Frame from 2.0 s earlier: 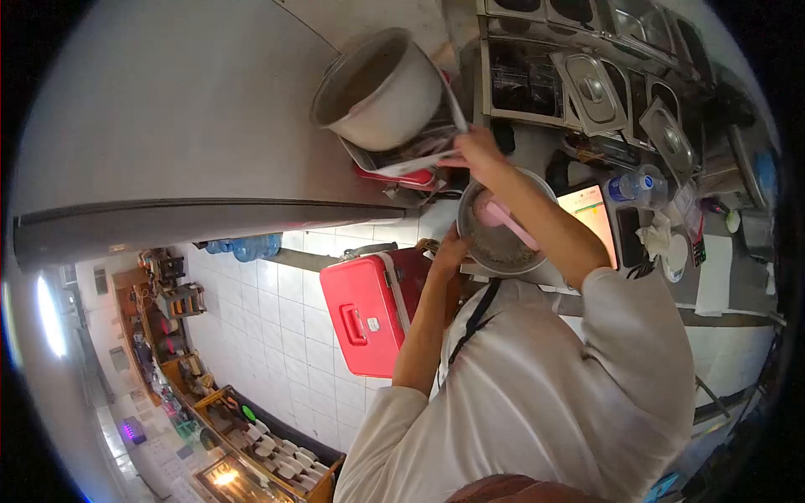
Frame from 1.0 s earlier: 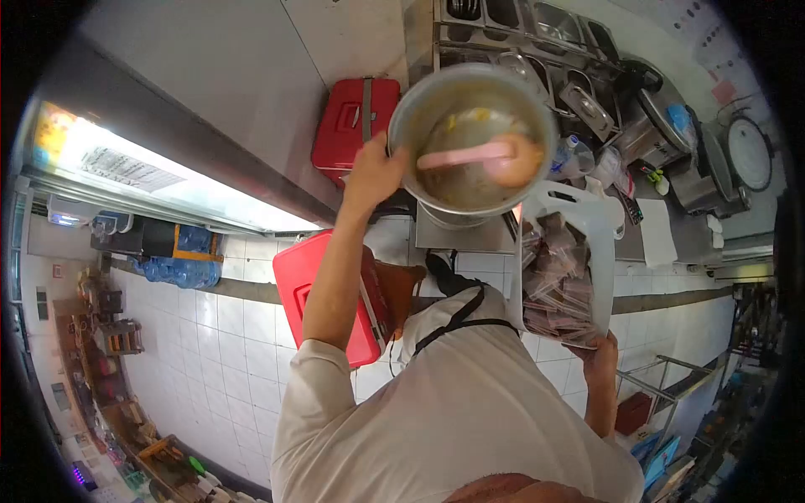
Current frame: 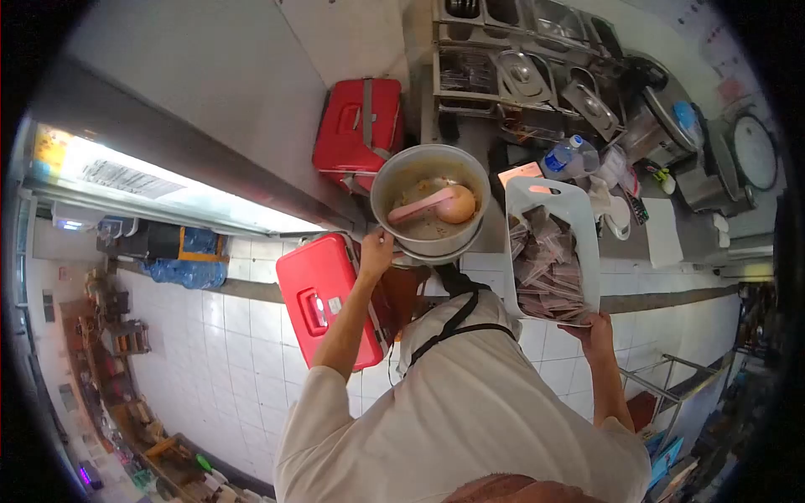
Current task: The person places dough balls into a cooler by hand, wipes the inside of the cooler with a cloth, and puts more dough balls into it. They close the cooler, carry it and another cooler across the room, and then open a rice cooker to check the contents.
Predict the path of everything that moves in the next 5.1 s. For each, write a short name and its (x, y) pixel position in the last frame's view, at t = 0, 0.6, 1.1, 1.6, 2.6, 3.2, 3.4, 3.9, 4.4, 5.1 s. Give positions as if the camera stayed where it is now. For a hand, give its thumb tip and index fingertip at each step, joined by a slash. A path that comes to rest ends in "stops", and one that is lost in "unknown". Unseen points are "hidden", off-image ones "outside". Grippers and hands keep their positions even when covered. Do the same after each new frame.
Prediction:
metal pot with pink ladle: (430, 197) (143, 291) hidden hidden hidden hidden hidden hidden hidden hidden
empty metal pot: (433, 245) (224, 304) hidden hidden hidden hidden hidden hidden hidden hidden
white plastic basket of packets: (551, 254) (463, 203) stops
red cooler with blue sticker: (358, 130) (358, 130) (358, 130) (358, 130) (328, 109) (227, 189) (209, 500) outside (334, 451) (392, 422)
red cooler with grey sticker: (332, 302) (332, 302) (332, 302) (332, 302) (332, 302) (332, 302) (332, 302) (332, 302) (334, 296) (358, 276)
left hand: (391, 231)/(397, 231) (171, 354)/(183, 340) unknown
right hand: (586, 318)/(579, 302) (499, 241)/(498, 232) unknown

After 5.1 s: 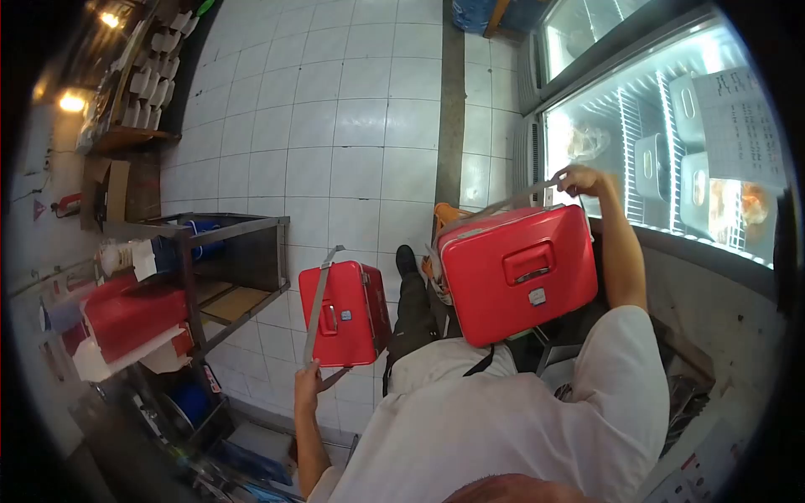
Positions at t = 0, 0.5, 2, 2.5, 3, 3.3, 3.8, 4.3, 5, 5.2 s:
red cooler with blue sticker: (343, 314) (342, 312) (347, 324) (351, 322) (330, 356) (344, 439) outside outside outside outside
red cooler with grey sticker: (518, 273) (518, 283) (652, 304) (647, 301) stops
left hand: (316, 362)/(320, 375) (318, 345)/(317, 356) (307, 356)/(302, 367) (308, 356)/(304, 365) (288, 376)/(275, 375) (305, 440)/(291, 439) outside outside outside outside
right hand: (561, 194)/(554, 190) (562, 399)/(579, 377) (714, 362)/(718, 363) (709, 338)/(723, 330) (390, 436)/(399, 417) (411, 477)/(425, 468) outside outside outside outside

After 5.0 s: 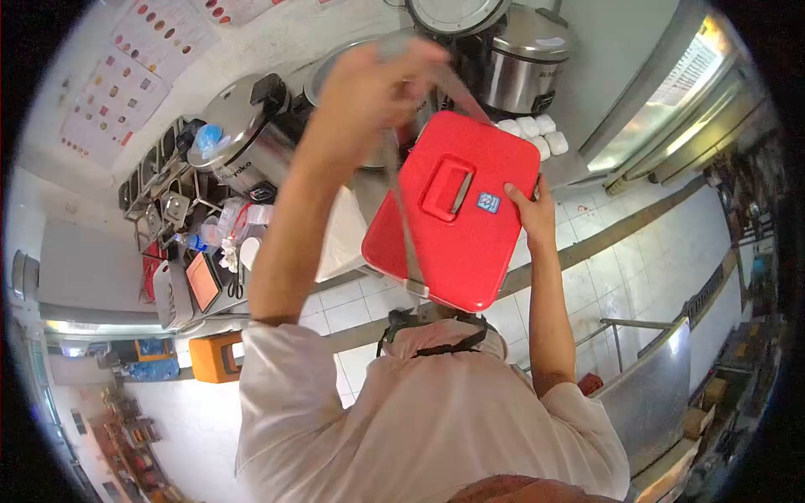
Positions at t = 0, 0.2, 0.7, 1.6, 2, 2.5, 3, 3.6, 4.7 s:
red cooler with blue sticker: (453, 210) (470, 200) (490, 173) (473, 195) (487, 187) (509, 194) (488, 214) (321, 343) (145, 456)
left hand: (424, 56)/(438, 58) (373, 60)/(386, 54) (443, 31)/(450, 34) (471, 174)/(437, 123) (433, 124)/(426, 122) (378, 132)/(385, 131) (445, 315)/(434, 277) (353, 401)/(360, 390) (190, 468)/(193, 465)
right hand: (508, 185)/(529, 170) (542, 179)/(542, 176) (543, 165)/(555, 164) (576, 194)/(568, 191) (583, 214)/(576, 205) (585, 234)/(578, 232) (543, 217)/(550, 205) (345, 356)/(351, 333) (233, 254)/(233, 250)

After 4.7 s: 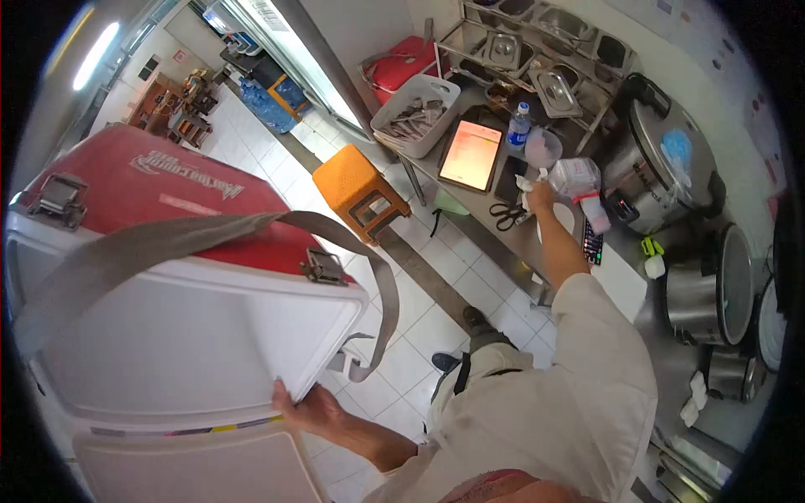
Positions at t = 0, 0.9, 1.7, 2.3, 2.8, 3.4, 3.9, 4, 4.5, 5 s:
red cooler with blue sticker: (189, 289) (144, 307) (89, 379) (82, 427) (87, 422) (86, 445) (82, 433) (80, 430) (76, 428) (76, 442)
crumpled white wiping cloth: (530, 184) (48, 241) hidden hidden (95, 390) hidden hidden (89, 392) (50, 385) hidden
left hand: (274, 390)/(274, 374) (296, 400)/(276, 386) (253, 434)/(240, 422) (237, 462)/(233, 451) (237, 454)/(218, 442) (237, 469)/(231, 467) (228, 460)/(230, 441) (224, 460)/(221, 436) (225, 438)/(212, 408) (216, 449)/(212, 418)
right hand: (528, 188)/(530, 183) (57, 236)/(51, 208) (38, 343)/(34, 336) unknown

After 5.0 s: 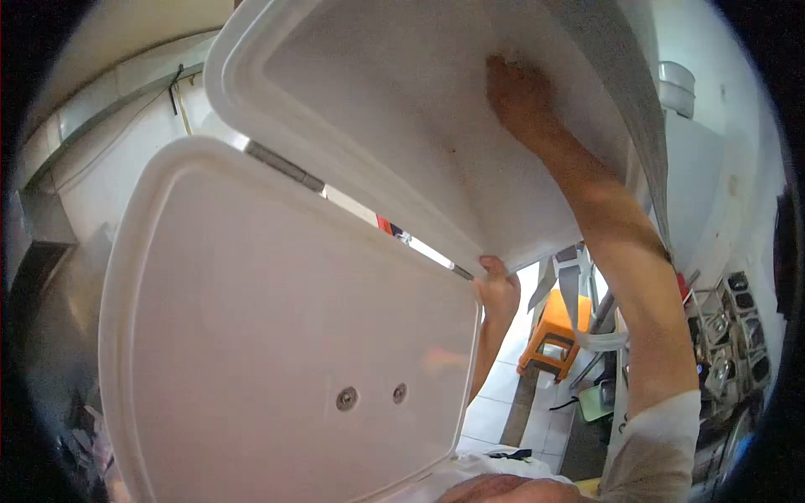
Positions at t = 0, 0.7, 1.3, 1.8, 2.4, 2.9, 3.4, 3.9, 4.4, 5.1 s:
red cooler with blue sticker: (428, 107) (403, 134) (417, 145) (398, 156) (385, 145) (355, 153) (412, 129) (396, 142) (391, 145) (339, 158)
crumpled white wiping cloth: (506, 58) (431, 119) (463, 175) (495, 241) hidden hidden hidden (409, 122) (434, 222) (429, 175)
left hand: (491, 251)/(497, 247) (479, 265)/(483, 248) (450, 273)/(469, 253) (462, 254)/(463, 239) (472, 238)/(468, 233) (461, 232)/(455, 228) (472, 230)/(463, 224) (441, 254)/(447, 226) (429, 256)/(442, 230) (439, 232)/(430, 228)
right hand: (499, 84)/(498, 67) (445, 130)/(435, 115) (475, 188)/(465, 170) (523, 202)/(507, 187) (438, 82)/(434, 72) (440, 86)/(443, 82) (463, 81)/(465, 76) (425, 139)/(424, 135) (449, 231)/(444, 222) (427, 93)/(421, 85)

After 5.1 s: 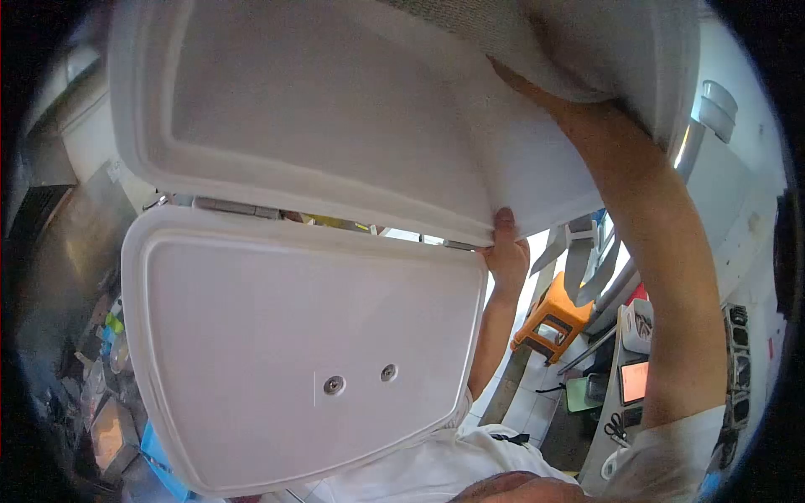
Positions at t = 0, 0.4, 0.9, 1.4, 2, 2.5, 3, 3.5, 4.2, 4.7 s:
red cooler with blue sticker: (390, 107) (429, 86) (449, 77) (438, 96) (484, 157) (503, 347) (498, 433) (510, 493) outside outside
crumpled white wiping cloth: (502, 150) (509, 113) (447, 53) (468, 101) (516, 400) outside outside outside stops
left hand: (498, 212)/(485, 204) (508, 212)/(496, 203) (504, 214)/(487, 208) (508, 233)/(487, 214) (477, 248)/(476, 244) (453, 367)/(458, 370) (469, 438)/(474, 442) (460, 501)/(461, 502) outside outside
right hand: (503, 53)/(495, 42) (522, 96)/(501, 82) (468, 57)/(435, 40) (493, 149)/(483, 140) (528, 407)/(522, 397) outside outside outside/(492, 495) outside outside

